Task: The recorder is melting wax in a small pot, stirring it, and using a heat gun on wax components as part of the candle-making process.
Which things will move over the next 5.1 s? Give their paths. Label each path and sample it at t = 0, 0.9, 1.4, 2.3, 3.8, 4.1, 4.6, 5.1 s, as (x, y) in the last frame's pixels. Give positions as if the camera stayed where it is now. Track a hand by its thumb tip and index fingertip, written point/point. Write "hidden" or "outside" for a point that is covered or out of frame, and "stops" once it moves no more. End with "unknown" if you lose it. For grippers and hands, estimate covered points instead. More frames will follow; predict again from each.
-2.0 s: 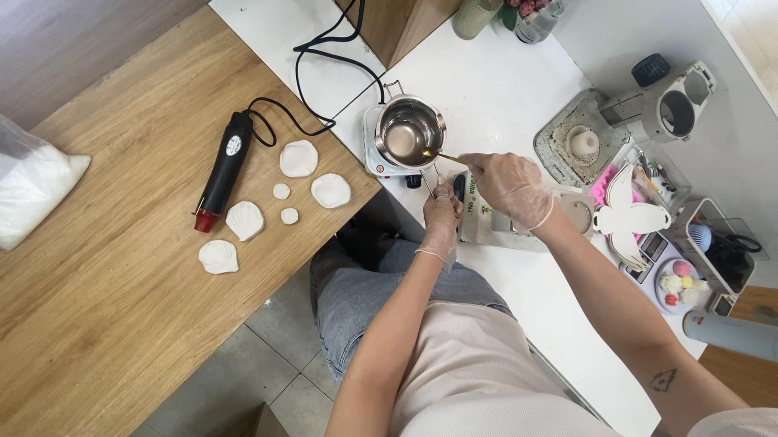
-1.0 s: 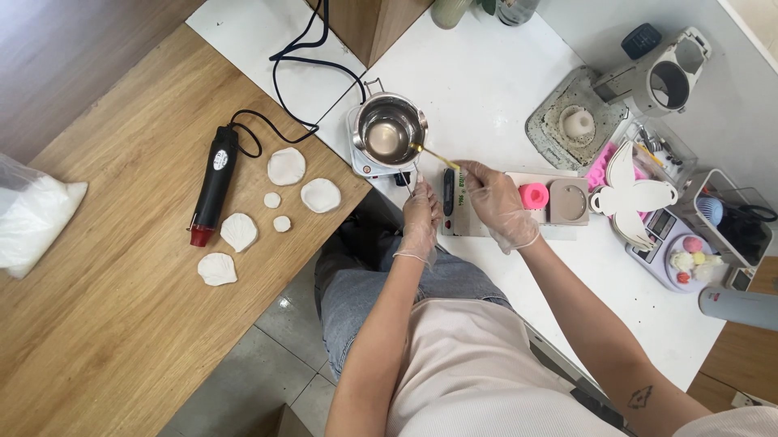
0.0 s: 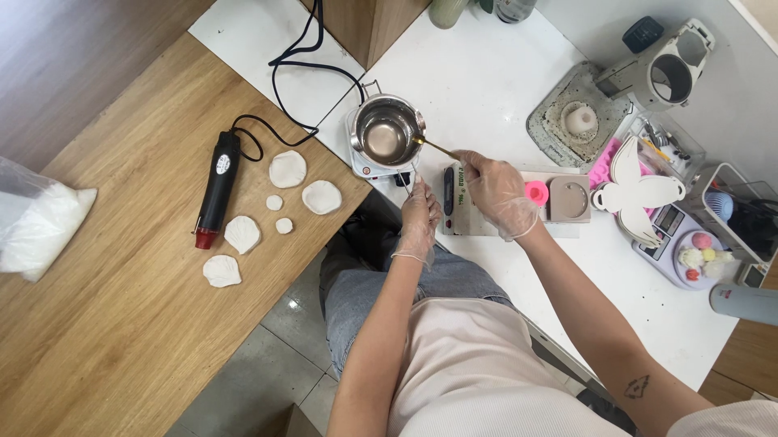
small steel melting pot: (388, 131) (388, 128) (389, 127) (395, 138) (400, 145) stops
thin gold stirring spoon: (444, 151) (438, 160) (434, 165) (442, 158) (416, 159) stops
left hand: (417, 175)/(429, 192) (409, 175)/(419, 193) (409, 174)/(417, 194) (422, 184)/(433, 199) (428, 188)/(436, 207) stops
right hand: (465, 166)/(455, 157) (467, 178)/(461, 164) (461, 184)/(456, 173) (462, 168)/(453, 161) (441, 154)/(454, 159) (436, 158)/(448, 162) (435, 157)/(451, 161) (442, 151)/(458, 158)

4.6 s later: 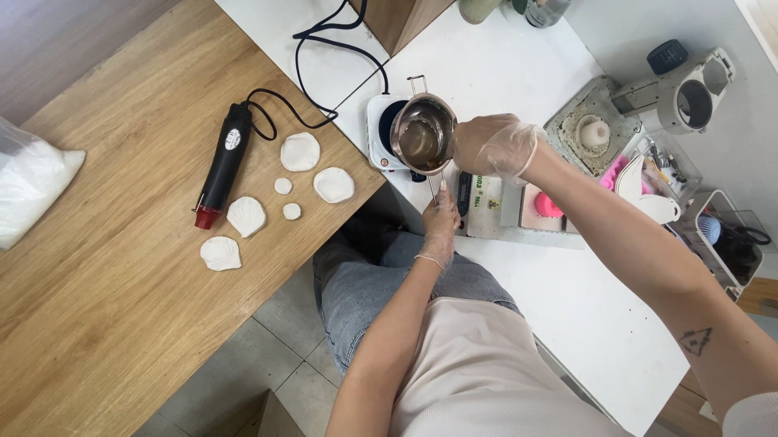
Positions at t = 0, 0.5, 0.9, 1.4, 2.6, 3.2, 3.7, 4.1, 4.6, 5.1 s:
thin gold stirring spoon: (446, 151) (450, 149) (453, 142) (460, 137) (467, 139) (471, 136) (479, 139) (469, 156) (480, 151) (448, 145)
right hand: (469, 152)/(484, 159) (477, 147)/(491, 157) (473, 147)/(485, 154) (479, 143)/(491, 152) (493, 140)/(475, 139) (490, 140)/(477, 140) (502, 150)/(485, 139) (495, 177)/(478, 156) (501, 158)/(487, 147) (464, 144)/(449, 149)

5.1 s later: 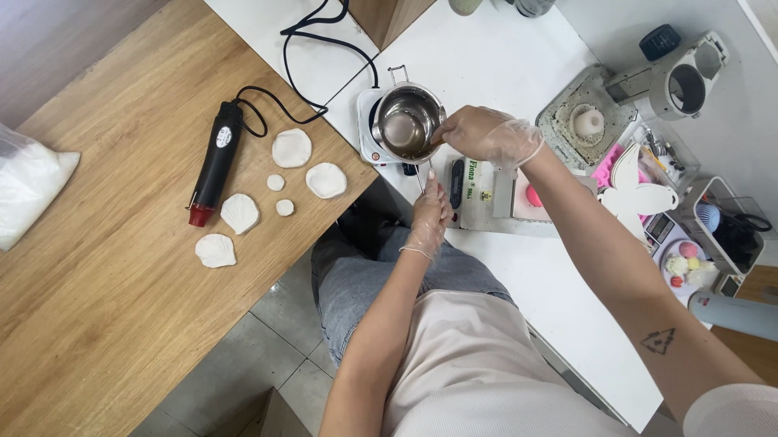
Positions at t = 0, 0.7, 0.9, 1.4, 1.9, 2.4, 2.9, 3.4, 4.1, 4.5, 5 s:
thin gold stirring spoon: (438, 138) (431, 107) (417, 89) (415, 84) (413, 88) (424, 89) (429, 97) (430, 99) (451, 104) (453, 104) (460, 102)
left hand: (430, 170)/(440, 193) (402, 172)/(384, 158) (391, 172)/(388, 166) (387, 166)/(379, 191) (388, 166)/(380, 186) (389, 169)/(381, 184) (389, 171)/(381, 188) (390, 172)/(382, 191) (390, 172)/(384, 189) stops
right hand: (452, 136)/(439, 142) (465, 93)/(462, 91) (439, 84)/(423, 80) (437, 87)/(435, 78) (428, 97)/(440, 95) (461, 97)/(464, 97) (459, 105)/(454, 103) (463, 100)/(459, 97) (475, 90)/(455, 92) (479, 106)/(462, 97) (487, 106)/(467, 96)

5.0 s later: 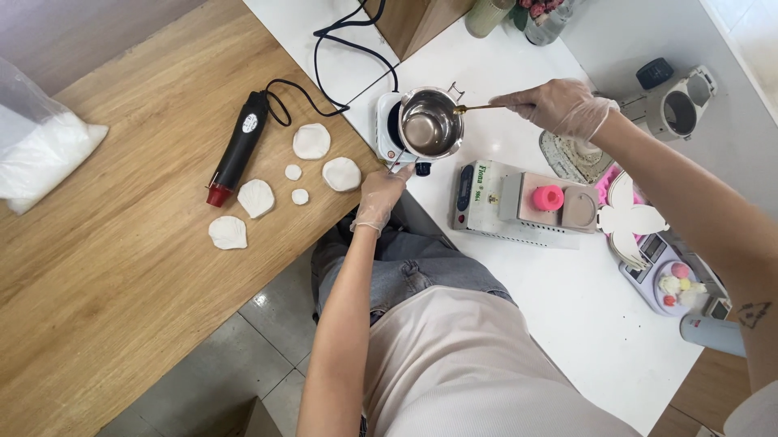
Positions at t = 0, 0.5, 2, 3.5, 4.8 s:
thin gold stirring spoon: (485, 107) (449, 91) (451, 103) (458, 109) (452, 133)
right hand: (511, 111)/(492, 101) (478, 99)/(452, 85) (478, 108)/(477, 108) (488, 110)/(496, 112) (467, 130)/(455, 132)

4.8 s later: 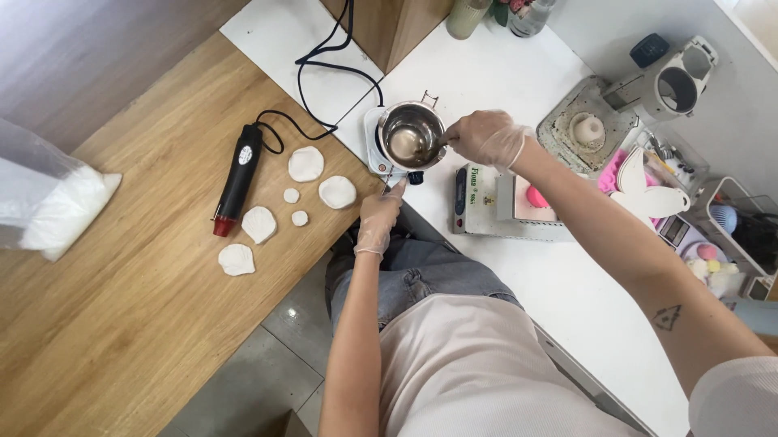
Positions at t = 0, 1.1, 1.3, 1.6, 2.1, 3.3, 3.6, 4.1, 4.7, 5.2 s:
small steel melting pot: (411, 136) (407, 135) (404, 136) (409, 137) (409, 134) (413, 144) (424, 146) (425, 143) (424, 137) (423, 126)
thin gold stirring spoon: (440, 144) (413, 134) (405, 135) (432, 135) (434, 134) (433, 132) (431, 134) (423, 136) stops
left hand: (404, 181)/(400, 206) (402, 182)/(398, 209) (392, 178)/(397, 209) (388, 179)/(395, 212) (391, 171)/(399, 205) (384, 179)/(398, 208) (393, 182)/(406, 210) stops
right hand: (454, 139)/(443, 142) (424, 122)/(419, 115) (415, 124)/(410, 127) (446, 116)/(437, 130) (449, 119)/(444, 130) (448, 116)/(445, 121) (438, 113)/(439, 117) (427, 118)/(428, 130) (422, 125)/(423, 122) (428, 138)/(428, 133)

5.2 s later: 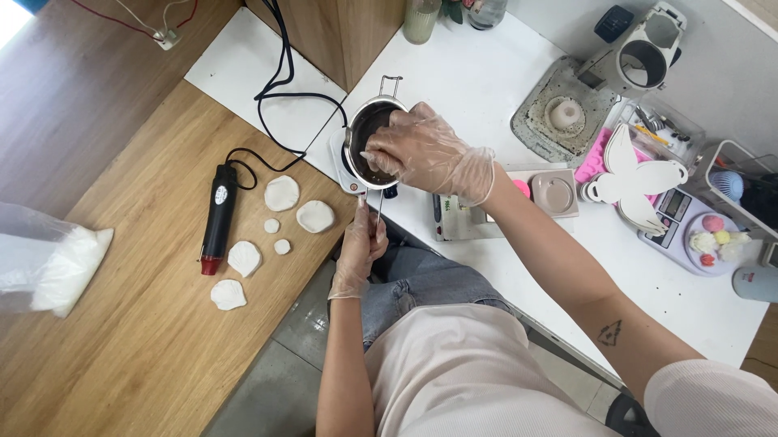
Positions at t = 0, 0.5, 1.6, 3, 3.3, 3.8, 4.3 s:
thin gold stirring spoon: (370, 161) (380, 153) (398, 155) (391, 116) (395, 128) (401, 144) (394, 145)
left hand: (357, 201)/(378, 228) (358, 202)/(374, 225) (362, 200)/(376, 229) (364, 180)/(378, 207) (363, 185)/(379, 207) (358, 184)/(374, 201) (350, 191)/(363, 202)
right hand: (372, 161)/(375, 154) (388, 158)/(392, 146) (425, 153)/(414, 158) (401, 108)/(395, 123) (408, 124)/(402, 133) (411, 144)/(404, 146) (412, 141)/(402, 139)

